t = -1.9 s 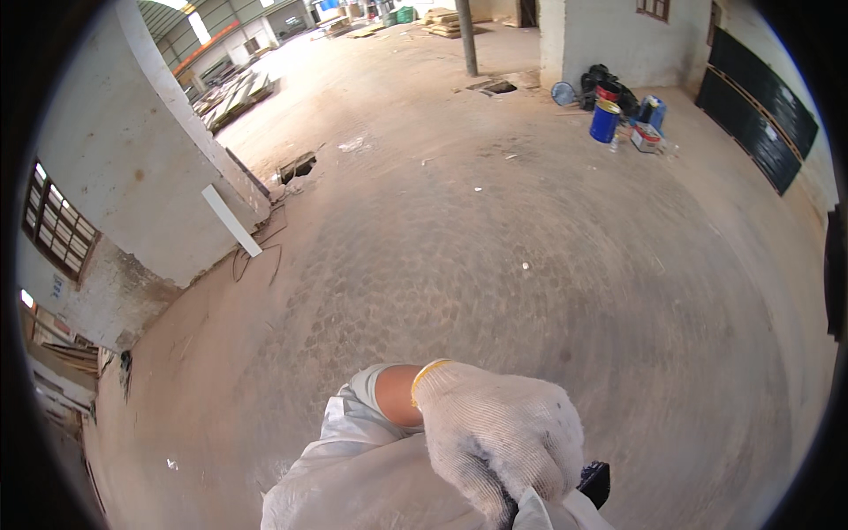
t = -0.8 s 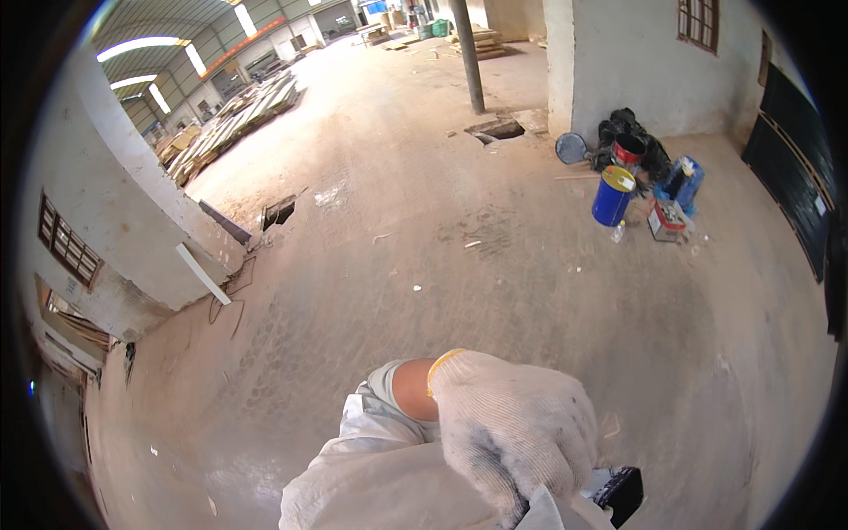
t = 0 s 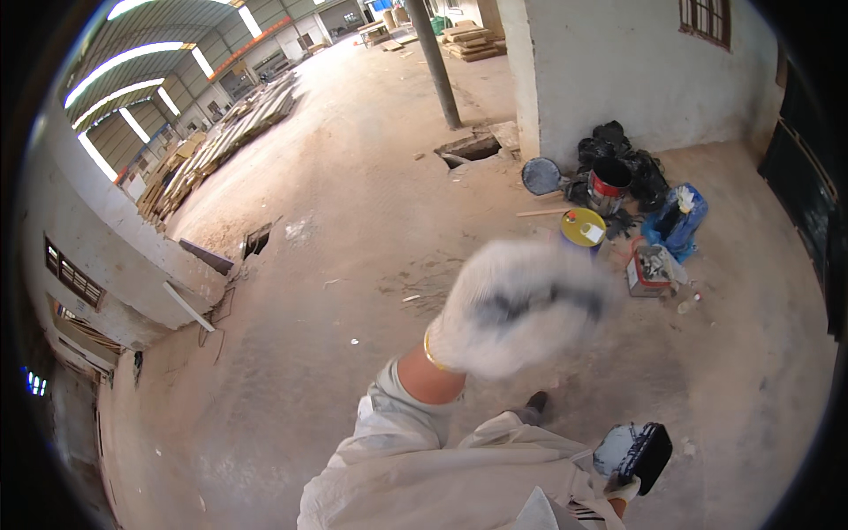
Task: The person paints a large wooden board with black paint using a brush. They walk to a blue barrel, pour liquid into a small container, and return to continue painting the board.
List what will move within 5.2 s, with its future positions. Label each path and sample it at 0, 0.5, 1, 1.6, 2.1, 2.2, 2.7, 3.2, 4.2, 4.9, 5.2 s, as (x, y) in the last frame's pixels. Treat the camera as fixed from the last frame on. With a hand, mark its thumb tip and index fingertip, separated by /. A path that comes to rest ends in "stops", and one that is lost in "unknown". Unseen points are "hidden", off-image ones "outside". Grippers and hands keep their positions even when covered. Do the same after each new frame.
square black plastic container: (636, 456) (680, 417) (724, 326) (722, 284) (717, 254) (716, 258) (710, 279) (707, 271) (660, 253) stops
left hand: (592, 348)/(613, 305) (678, 61)/(664, 22) outside (576, 57)/(566, 41) (582, 57)/(574, 41) (582, 56)/(574, 40) (614, 28)/(613, 13) (645, 206)/(646, 199) (639, 313)/(631, 319) (630, 282)/(624, 288) (603, 252)/(599, 254)
right hand: (634, 472)/(629, 465) (671, 438)/(667, 436) (716, 345)/(708, 344) (706, 285)/(697, 285) (704, 285)/(696, 287) (705, 286)/(697, 288) (701, 306)/(692, 308) (703, 315)/(699, 317) (657, 291)/(657, 288) (667, 287)/(664, 294) (663, 304)/(660, 307)

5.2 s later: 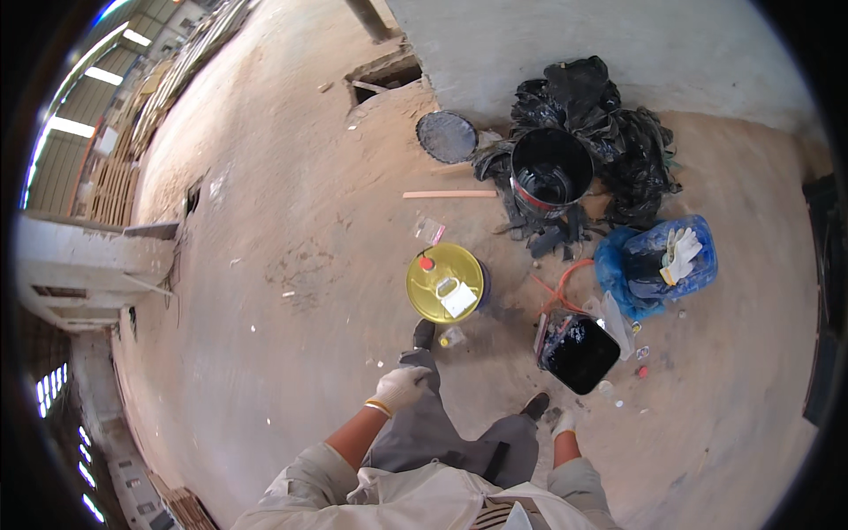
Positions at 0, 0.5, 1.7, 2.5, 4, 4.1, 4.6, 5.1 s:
blue barrel with yellow lid: (447, 282) (447, 282) (447, 282) (447, 282) (426, 267) (415, 262) (404, 335) (488, 463)
left hand: (426, 381)/(429, 372) (328, 350)/(331, 346) (339, 368)/(344, 367) (348, 363)/(352, 361) (416, 251)/(410, 254) (412, 253)/(406, 256) (403, 342)/(395, 343) (490, 478)/(483, 474)
right hand: (562, 403)/(555, 406) (452, 269)/(436, 281) (449, 279)/(456, 272) (455, 359)/(454, 357) (427, 388)/(435, 381) (426, 387)/(434, 380) (435, 393)/(438, 386) (492, 485)/(488, 477)

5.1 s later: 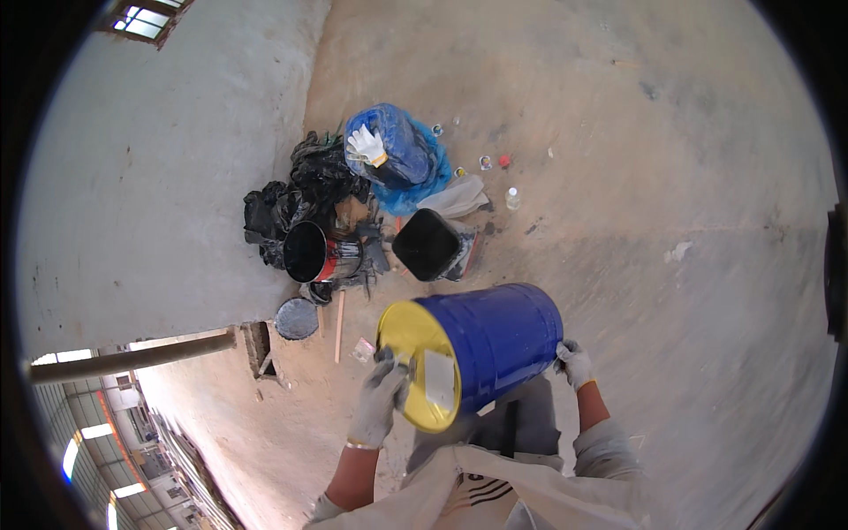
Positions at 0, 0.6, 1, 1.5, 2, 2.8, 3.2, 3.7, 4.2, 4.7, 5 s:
blue barrel with yellow lid: (469, 355) (494, 291) (495, 286) (501, 286) (501, 280) stops
left hand: (402, 367)/(405, 372) (477, 281)/(456, 265) (461, 248)/(454, 246) (452, 252)/(454, 250) (446, 266)/(450, 253) (438, 276)/(443, 255) (439, 275)/(445, 254) (439, 273)/(448, 255) (440, 273)/(449, 254) (444, 273)/(453, 254) (448, 276)/(455, 254)
right hand: (559, 340)/(555, 342) (584, 331)/(580, 334) (586, 336)/(584, 344) (593, 344)/(597, 352) (591, 336)/(598, 341) (590, 335)/(599, 338) (593, 339)/(603, 341) (594, 337)/(602, 337) (593, 336)/(602, 337) (591, 337)/(598, 343) (591, 338)/(598, 343)

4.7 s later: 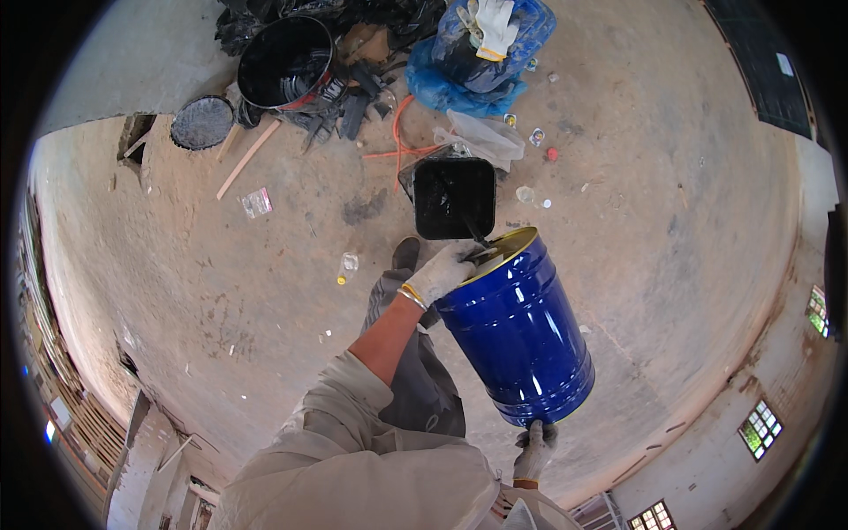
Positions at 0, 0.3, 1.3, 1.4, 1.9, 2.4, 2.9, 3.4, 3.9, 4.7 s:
blue barrel with yellow lid: (518, 329) (517, 329) (516, 328) (516, 327) (520, 325) (519, 323) (525, 325) (527, 320) (517, 315) (397, 313)
left hand: (468, 270)/(487, 252) (466, 272)/(487, 252) (468, 272)/(486, 251) (468, 271)/(484, 251) (474, 262)/(482, 245) (479, 281)/(492, 254) (469, 289)/(487, 262) (468, 278)/(485, 250) (469, 273)/(485, 251) (359, 347)/(365, 336)
right hand: (539, 419)/(540, 425) (539, 420)/(539, 425) (540, 410)/(540, 414) (539, 407)/(540, 411) (540, 405)/(543, 406) (539, 404)/(543, 396) (547, 411)/(555, 405) (552, 410)/(558, 403) (545, 405)/(551, 398) (465, 351)/(466, 345)

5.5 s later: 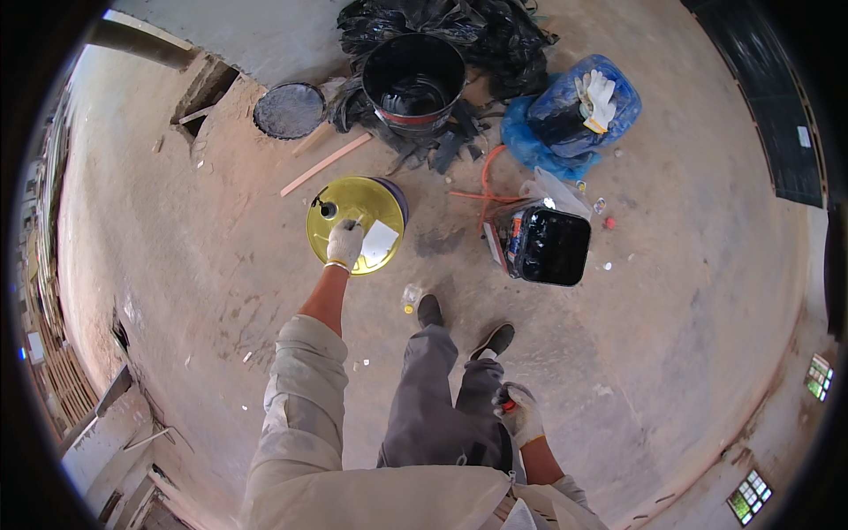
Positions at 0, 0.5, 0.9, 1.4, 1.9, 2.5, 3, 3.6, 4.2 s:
blue barrel with yellow lid: (358, 224) (377, 234) stops
red barrel cap: (507, 405) (483, 373) (442, 334) (386, 277) (346, 215) hidden hidden hidden hidden
left hand: (360, 222)/(360, 223) (388, 253)/(381, 234) (454, 344)/(450, 309) (390, 287)/(387, 267) (347, 224)/(334, 217) (339, 227)/(331, 209) (338, 216)/(336, 230) (340, 226)/(333, 226) (345, 217)/(342, 227)
right hand: (513, 389)/(509, 384) (494, 357)/(482, 358) (464, 317)/(451, 308) (431, 320)/(428, 303) (471, 368)/(473, 358) (451, 372)/(451, 360) (455, 370)/(451, 361) (451, 373)/(449, 363) (458, 375)/(456, 366)

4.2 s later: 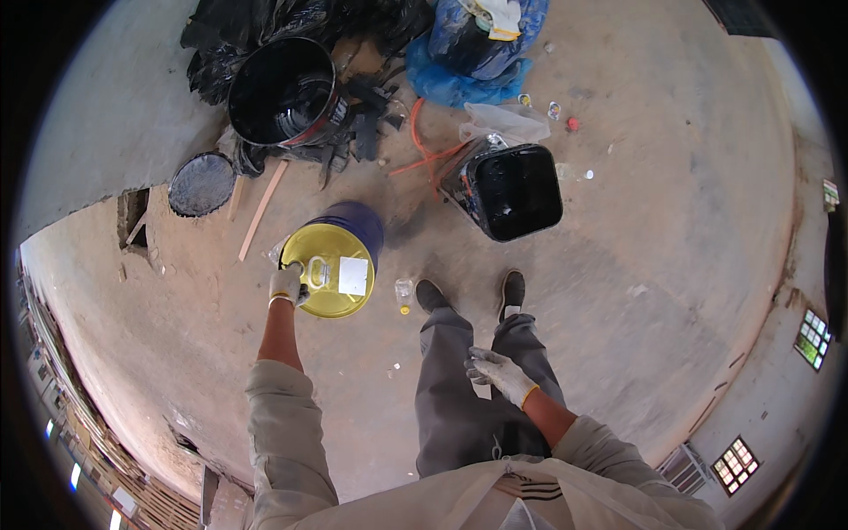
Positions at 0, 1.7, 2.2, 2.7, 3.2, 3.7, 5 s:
small clear bottle with white cap: (572, 172) (595, 356) (558, 365) (580, 347) (655, 300) (679, 236) (642, 274)
left hand: (298, 261)/(301, 271) (605, 362)/(577, 356) (594, 422)/(551, 429) (609, 427)/(592, 416) (691, 387)/(696, 362) (718, 308)/(711, 286) (655, 330)/(661, 291)
right hand: (475, 363)/(471, 351) (620, 376)/(619, 364) (593, 437)/(617, 393) (627, 430)/(651, 399) (722, 392)/(735, 368) (765, 287)/(762, 262) (713, 306)/(712, 293)

